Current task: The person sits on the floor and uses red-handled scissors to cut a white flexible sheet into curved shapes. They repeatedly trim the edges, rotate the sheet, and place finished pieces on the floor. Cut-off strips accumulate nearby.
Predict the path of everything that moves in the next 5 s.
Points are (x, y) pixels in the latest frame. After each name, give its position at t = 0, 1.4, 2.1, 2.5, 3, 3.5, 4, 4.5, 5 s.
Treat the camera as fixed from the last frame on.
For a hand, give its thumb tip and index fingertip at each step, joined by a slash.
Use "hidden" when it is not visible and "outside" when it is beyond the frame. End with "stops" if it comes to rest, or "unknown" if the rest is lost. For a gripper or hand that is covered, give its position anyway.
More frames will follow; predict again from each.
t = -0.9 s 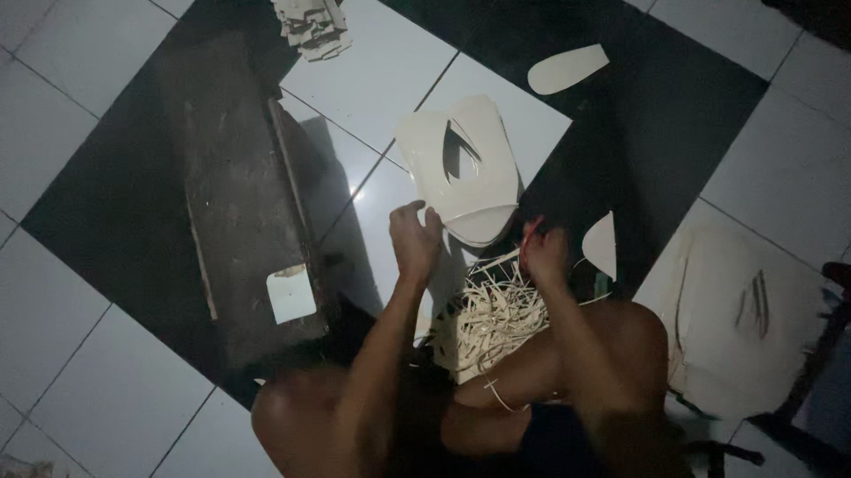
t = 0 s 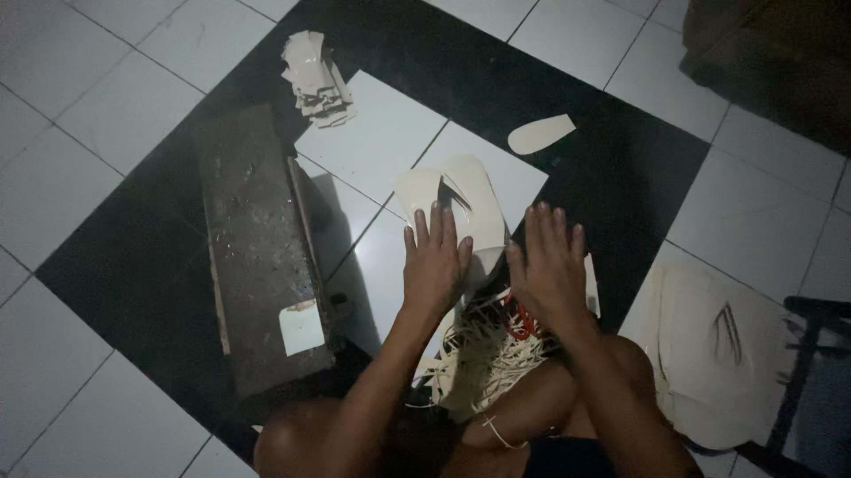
left hand: (470, 239)/(445, 206) (468, 244)/(443, 214) (464, 253)/(439, 222) (464, 255)/(438, 224) (465, 257)/(440, 226) (468, 257)/(442, 227) stops
right hand: (509, 241)/(533, 202) (511, 243)/(528, 210) (505, 247)/(524, 214) (505, 251)/(523, 218) (505, 252)/(522, 221) (505, 252)/(523, 221) (503, 254)/(520, 222) stops

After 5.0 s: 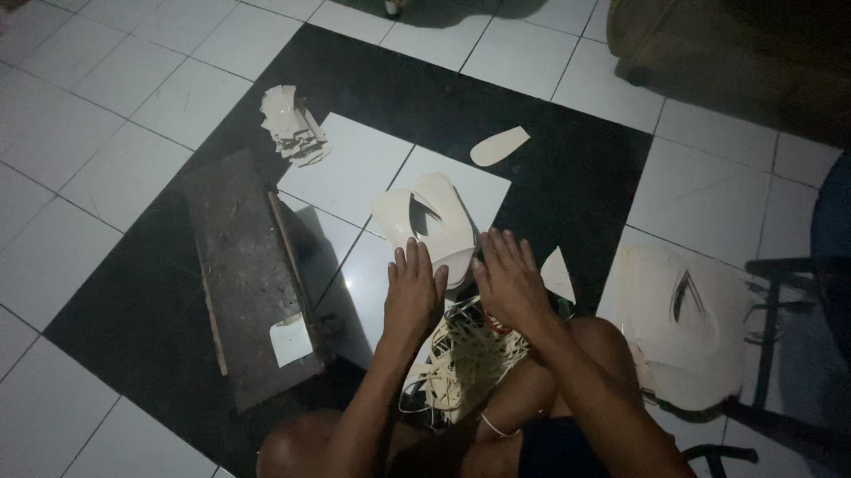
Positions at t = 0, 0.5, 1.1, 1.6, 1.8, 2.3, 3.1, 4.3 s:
red-handled scissors: (496, 323) (496, 323) (496, 323) (496, 323) (496, 323) (498, 305) (502, 311) (501, 375)
white sheet with V-shaped cutout: (681, 319) (681, 319) (686, 310) (469, 317) (451, 328) (427, 324) (411, 305) (427, 319)
left hand: (447, 266)/(419, 239) (429, 292)/(407, 263) (454, 323)/(448, 289) (473, 320)/(483, 334) (468, 328)/(451, 313) (433, 305)/(444, 337) (423, 289)/(422, 289) (458, 305)/(465, 300)
right hand: (472, 258)/(484, 228) (562, 263)/(580, 253) (614, 296)/(650, 288) (485, 373)/(466, 360) (488, 347)/(479, 331) (485, 294)/(521, 283) (495, 302)/(508, 304) (494, 377)/(492, 374)

